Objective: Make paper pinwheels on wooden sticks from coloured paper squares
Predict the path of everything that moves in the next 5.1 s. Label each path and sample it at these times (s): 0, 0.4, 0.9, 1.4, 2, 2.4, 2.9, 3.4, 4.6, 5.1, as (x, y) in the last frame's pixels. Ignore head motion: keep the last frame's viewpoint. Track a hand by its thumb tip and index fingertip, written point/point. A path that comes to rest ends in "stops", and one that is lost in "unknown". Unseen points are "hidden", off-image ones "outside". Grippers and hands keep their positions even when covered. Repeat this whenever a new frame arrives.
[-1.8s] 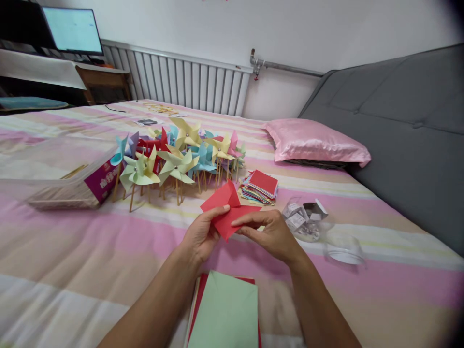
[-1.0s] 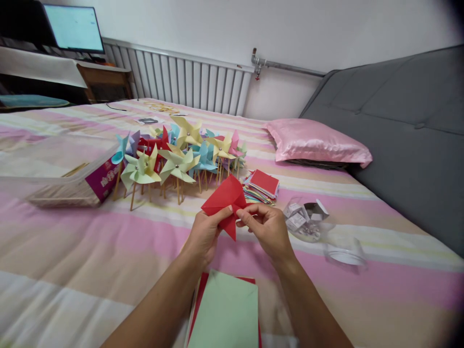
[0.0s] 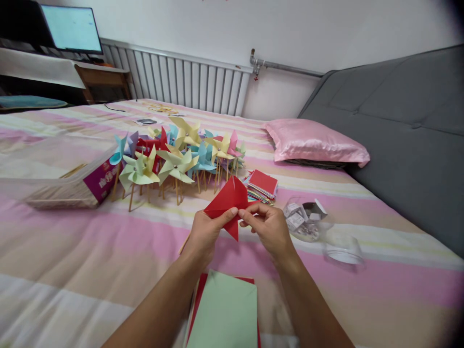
red paper pinwheel: (231, 206) (230, 207) (235, 209) (242, 219) (244, 230) (244, 229) (242, 225) (228, 210) (229, 206) (231, 206)
left hand: (237, 209)/(238, 208) (236, 206)/(236, 206) (240, 209)/(240, 204) (238, 208)/(243, 212) (247, 225)/(248, 223) (245, 224)/(248, 220) (242, 221)/(246, 213) (229, 207)/(229, 202) (229, 205)/(229, 197) (231, 207)/(232, 201)
right hand: (240, 210)/(243, 217) (239, 210)/(247, 214) (242, 207)/(253, 191) (253, 213)/(253, 195) (249, 220)/(249, 198) (247, 218)/(248, 196) (251, 210)/(252, 197) (259, 211)/(259, 200) (236, 213)/(239, 219) (239, 210)/(243, 217)

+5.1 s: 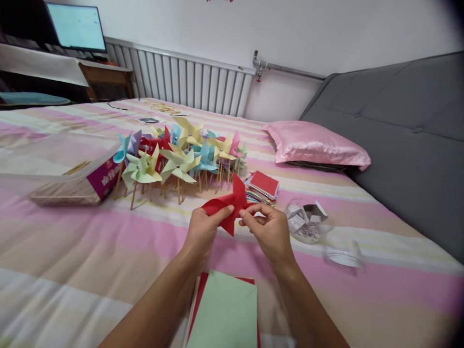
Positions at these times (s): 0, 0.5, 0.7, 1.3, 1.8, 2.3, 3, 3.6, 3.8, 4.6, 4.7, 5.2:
red paper pinwheel: (233, 206) (235, 206) (235, 206) (236, 207) (236, 207) (237, 208) (242, 210) (242, 224) (242, 225) (240, 218) stops
left hand: (234, 207)/(234, 201) (236, 207)/(236, 200) (236, 208)/(236, 203) (237, 208)/(238, 201) (236, 209)/(237, 205) (236, 208)/(236, 199) (243, 211)/(244, 205) (246, 221)/(240, 225) (245, 223)/(238, 227) (242, 215)/(234, 221) stops
right hand: (241, 210)/(245, 217) (242, 212)/(244, 218) (242, 212)/(244, 218) (242, 214)/(244, 219) (241, 214)/(244, 219) (251, 205)/(265, 189) (244, 209)/(246, 214) (244, 222)/(252, 231) (243, 225)/(251, 232) (246, 216)/(245, 218) stops

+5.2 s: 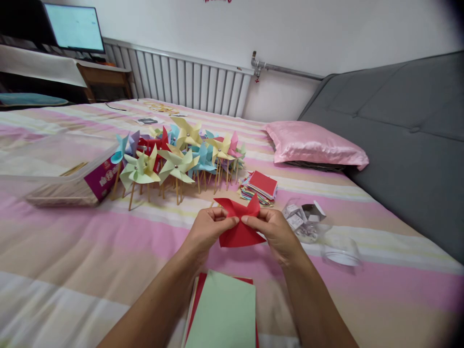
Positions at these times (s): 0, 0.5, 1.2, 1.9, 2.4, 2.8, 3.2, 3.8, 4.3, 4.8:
red paper pinwheel: (240, 221) (224, 210) (224, 211) (226, 206) (230, 206) stops
left hand: (242, 219)/(233, 223) (226, 205)/(221, 208) (224, 207)/(222, 208) (229, 206)/(226, 211) (231, 208)/(229, 213) (233, 208)/(232, 216) (234, 212)/(234, 216) (234, 211)/(233, 216) (233, 206)/(229, 207) (235, 208)/(230, 210)
right hand: (242, 218)/(240, 217) (250, 209)/(253, 196) (228, 232)/(222, 229) (235, 214)/(233, 218) (236, 213)/(235, 217) (237, 212)/(236, 216) (237, 214)/(238, 221) (236, 214)/(238, 220) (295, 209)/(291, 205) (312, 220)/(307, 226)

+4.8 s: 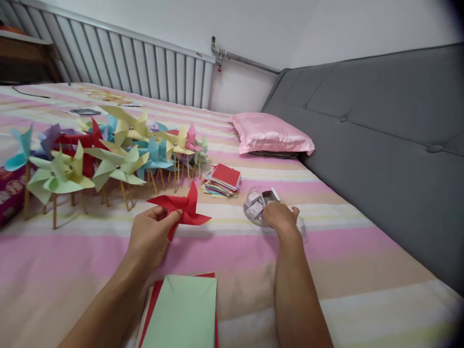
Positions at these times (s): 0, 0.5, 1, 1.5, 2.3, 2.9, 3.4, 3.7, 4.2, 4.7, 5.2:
small metal pin: hidden hidden hidden hidden hidden hidden hidden (227, 205) (213, 220) (210, 224) (206, 208)
left hand: (185, 211)/(180, 214) (186, 211)/(183, 211) (186, 211)/(182, 213) (187, 212)/(183, 213) (186, 212)/(184, 213) (186, 213)/(184, 214) (186, 212)/(184, 213) (182, 214)/(180, 218) (177, 219)/(176, 222) (179, 216)/(174, 223) (179, 211)/(174, 218)
right hand: (267, 209)/(264, 215) (260, 209)/(261, 219) (256, 203)/(260, 221) (256, 201)/(261, 216) (253, 201)/(258, 221) (256, 203)/(256, 218) (257, 205)/(256, 210) (229, 206)/(227, 206) (222, 222)/(211, 216) (216, 223)/(211, 227) (207, 208)/(207, 208)

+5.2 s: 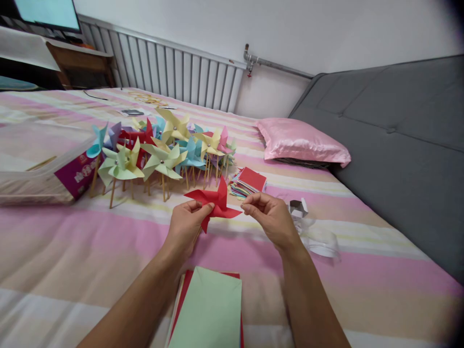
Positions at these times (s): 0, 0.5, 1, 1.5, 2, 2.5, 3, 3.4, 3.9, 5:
red paper pinwheel: (215, 204) (222, 205) (220, 207) (223, 205) (226, 208) (226, 210) (226, 211) (228, 211) (230, 211) (238, 204)
small metal pin: (242, 206) (222, 214) (223, 211) hidden hidden hidden hidden hidden hidden hidden
left hand: (216, 204)/(211, 211) (223, 208)/(215, 219) (223, 209)/(220, 220) (224, 210)/(217, 224) (226, 212)/(221, 221) (226, 212)/(226, 216) (225, 214)/(223, 222) (228, 214)/(232, 211) (232, 216)/(225, 226) (184, 214)/(186, 218)
right hand: (244, 205)/(243, 206) (223, 215)/(222, 214) (226, 210)/(226, 214) (227, 211)/(237, 208) (227, 211)/(222, 205) (226, 212)/(223, 207) (226, 212)/(223, 207) (227, 212)/(225, 208) (229, 214)/(225, 207) (240, 205)/(239, 198)

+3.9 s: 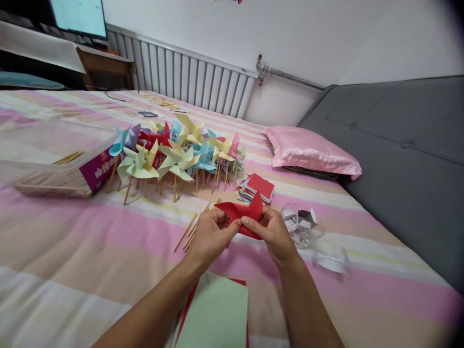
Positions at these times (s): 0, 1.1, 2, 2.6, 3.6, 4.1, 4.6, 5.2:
red paper pinwheel: (243, 216) (251, 209) (250, 211) (260, 215) (241, 228) (241, 227) stops
wooden stick: (185, 233) hidden (208, 207) (206, 191) (232, 210) (233, 217) stops
left hand: (245, 220)/(237, 229) (195, 215)/(196, 219) (202, 211)/(202, 214) (219, 201)/(212, 200) (229, 215)/(233, 215) (230, 220)/(230, 226) (228, 227)/(232, 224) (226, 226)/(234, 224)
right hand: (242, 218)/(238, 211) (253, 210)/(251, 203) (252, 212)/(251, 205) (260, 215)/(258, 205) (253, 223)/(249, 221) stops

